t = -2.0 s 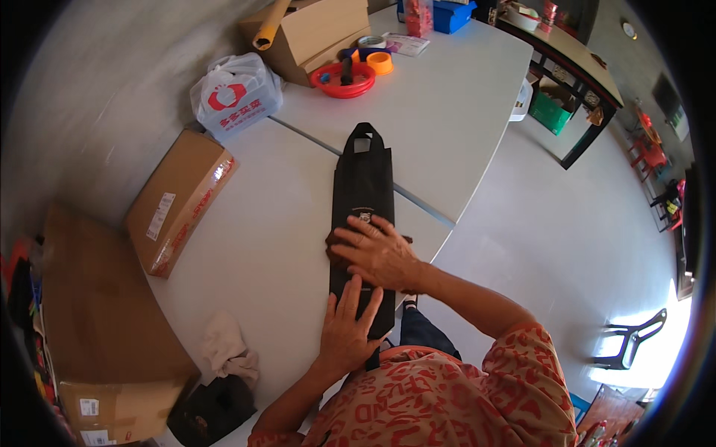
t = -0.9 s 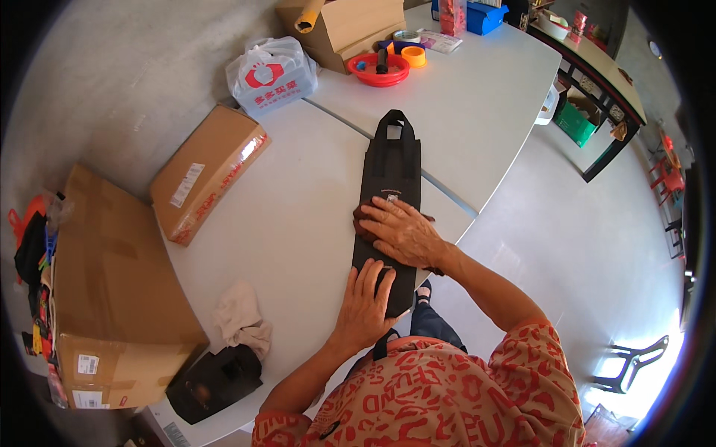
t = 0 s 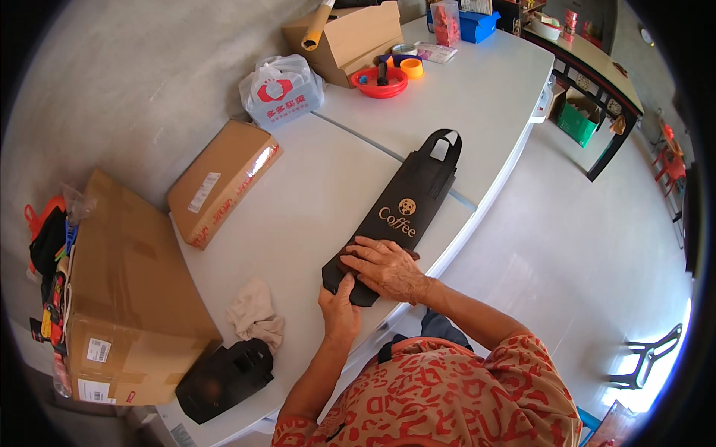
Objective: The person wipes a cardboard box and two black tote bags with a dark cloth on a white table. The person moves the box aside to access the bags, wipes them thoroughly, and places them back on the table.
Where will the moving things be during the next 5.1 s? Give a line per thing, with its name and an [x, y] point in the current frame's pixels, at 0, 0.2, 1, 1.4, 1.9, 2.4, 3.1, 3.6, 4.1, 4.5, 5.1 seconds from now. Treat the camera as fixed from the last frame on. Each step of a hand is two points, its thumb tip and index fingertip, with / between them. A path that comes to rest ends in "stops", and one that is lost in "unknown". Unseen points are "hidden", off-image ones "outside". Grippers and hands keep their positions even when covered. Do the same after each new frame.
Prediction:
black Coffee tote bag: [395, 221] [392, 224] [389, 224] [394, 223] [387, 222] [382, 225] [380, 230] [380, 227] [380, 225] [380, 224] [390, 225]
dark brown cloth: [375, 258] [380, 236] [393, 205] [350, 279] [392, 207] [419, 163] [420, 163] [424, 136] [430, 142] [424, 167] [427, 199]
left hand: [347, 273]/[340, 260] [349, 279]/[342, 269] [349, 275]/[351, 267] [338, 271]/[342, 259] [342, 276]/[343, 267] [323, 274]/[318, 265] [420, 214]/[407, 183] [423, 209]/[408, 180] [422, 209]/[407, 181] [419, 207]/[407, 180] [406, 202]/[384, 179]
right hand: [360, 276]/[347, 259] [367, 247]/[357, 231] [383, 206]/[375, 191] [350, 287]/[337, 267] [386, 208]/[376, 193] [414, 162]/[406, 147] [419, 158]/[412, 146] [422, 142]/[414, 129] [429, 140]/[425, 130] [428, 181]/[418, 169] [428, 207]/[417, 194]

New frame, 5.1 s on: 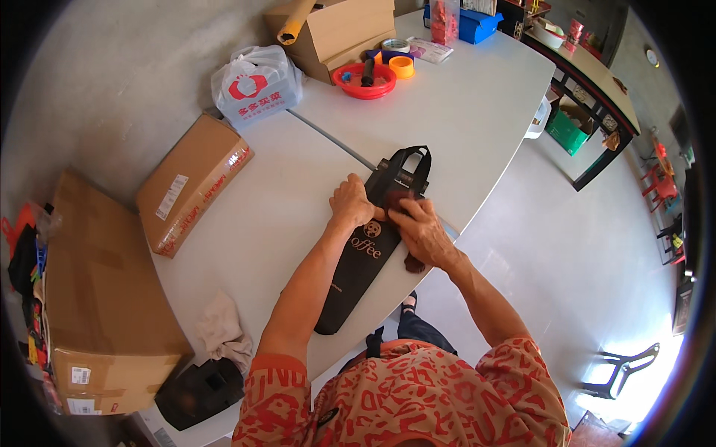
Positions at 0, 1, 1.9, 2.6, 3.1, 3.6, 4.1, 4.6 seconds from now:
black Coffee tote bag: [365, 240] [349, 231] [347, 221] [346, 224] [340, 252] [340, 249] [342, 248] [344, 255]
dark brown cloth: [406, 218] [357, 226] [372, 220] [417, 186] [409, 199] [409, 187] [408, 194] [331, 227]
left hand: [384, 217]/[362, 190] [309, 240]/[319, 229] [309, 235]/[324, 225] [359, 251]/[368, 246] [392, 243]/[386, 212] [393, 241]/[388, 215] [344, 258]/[334, 227] [323, 249]/[308, 217]
right hand: [407, 226]/[396, 212] [354, 247]/[345, 226] [360, 232]/[356, 213] [405, 199]/[406, 181] [397, 207]/[398, 193] [397, 197]/[397, 184] [396, 211]/[396, 191] [320, 248]/[320, 224]

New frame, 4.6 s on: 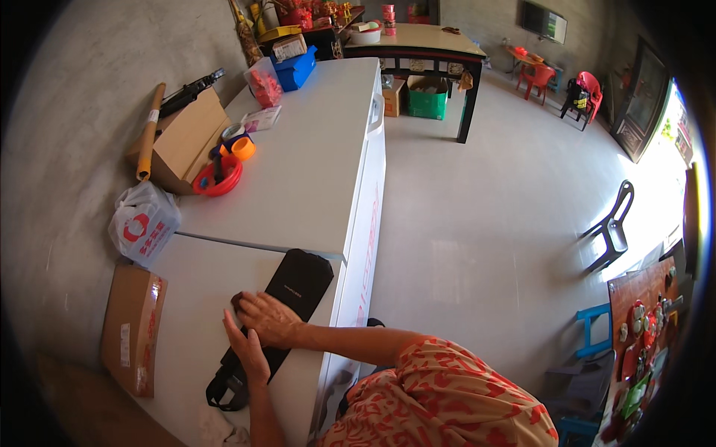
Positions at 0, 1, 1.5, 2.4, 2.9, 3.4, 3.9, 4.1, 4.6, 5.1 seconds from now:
dark brown cloth: [251, 308] [287, 239] [312, 256] [279, 267] [283, 301] [277, 313] [279, 279] [278, 288] [248, 348] [274, 352]
left hand: [251, 328]/[228, 309] [293, 335]/[268, 313] unknown
right hand: [252, 329]/[241, 310] [285, 252]/[283, 242] [312, 275]/[305, 256] [274, 286]/[263, 270] [277, 319]/[261, 309] [272, 339]/[254, 330] [272, 296]/[258, 283] [266, 305]/[253, 288] [243, 374]/[224, 357] [274, 373]/[262, 372]

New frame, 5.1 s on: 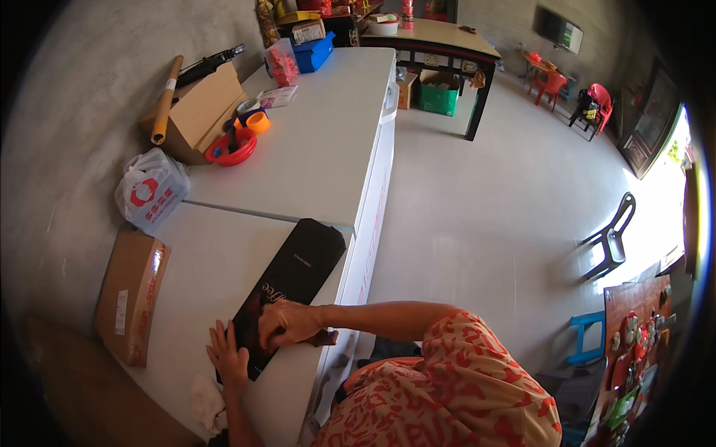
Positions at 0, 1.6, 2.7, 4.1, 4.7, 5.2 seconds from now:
black Coffee tote bag: [280, 297] [271, 304] [275, 296] [138, 245] [135, 252] [135, 252]
dark brown cloth: [277, 324] [284, 305] [316, 188] [313, 181] stops
left hand: [244, 345]/[227, 322] [273, 339]/[235, 318] [277, 342]/[232, 328] [268, 337]/[237, 340] [264, 328]/[235, 331] outside
right hand: [275, 347]/[263, 345] [305, 321]/[283, 314] [302, 198]/[291, 178] [159, 234]/[160, 236] [154, 216]/[166, 213] [189, 366]/[178, 365]

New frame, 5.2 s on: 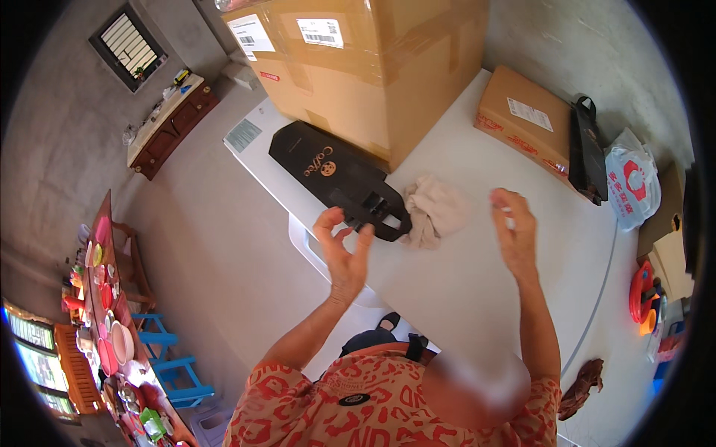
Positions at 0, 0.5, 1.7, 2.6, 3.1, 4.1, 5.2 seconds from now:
black Coffee tote bag: [338, 179] [327, 183] [558, 286] [523, 331] [524, 330] [519, 333] [527, 334]
dark brown cloth: [582, 387] [582, 387] [582, 387] [536, 324] [580, 320] [565, 317] [574, 321]
left hand: [369, 229]/[341, 211] [317, 226]/[318, 223] [505, 287]/[525, 243] [483, 325]/[504, 308] [483, 334]/[506, 311] [490, 308]/[504, 302] [494, 302]/[507, 297]
right hand: [494, 209]/[496, 193] [362, 188]/[374, 183] [529, 368]/[550, 367] [513, 319]/[519, 306] [584, 304]/[590, 296] [558, 305]/[573, 299] [571, 308]/[586, 303]

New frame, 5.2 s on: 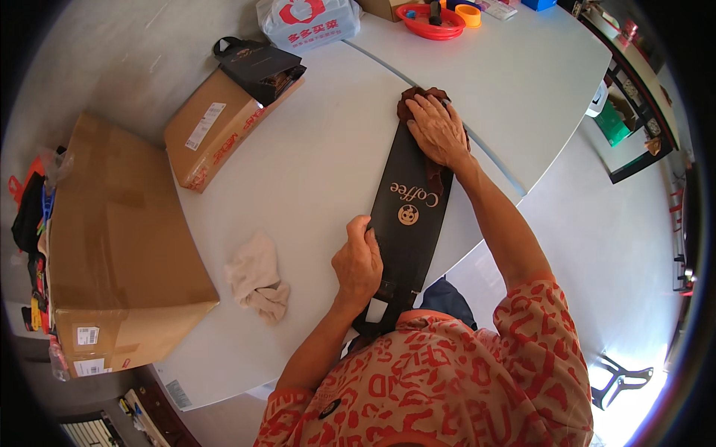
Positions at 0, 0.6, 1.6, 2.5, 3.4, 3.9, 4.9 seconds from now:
black Coffee tote bag: [413, 205] [404, 209] [409, 201] [410, 203] [411, 203] [403, 187] [397, 224]
dark brown cloth: [427, 123] [395, 208] [398, 268] [439, 114] [407, 161] [446, 108] [455, 177]
left hand: [370, 231]/[366, 217] [361, 221]/[352, 207] [358, 210]/[360, 201] [380, 225]/[367, 213] [390, 225]/[368, 214] [384, 217]/[370, 213] [369, 278]/[395, 249]
right hand: [413, 124]/[413, 102] [393, 224]/[378, 200] [407, 278]/[386, 270] [422, 114]/[423, 97] [402, 172]/[390, 151] [443, 99]/[440, 83] [439, 188]/[435, 167]

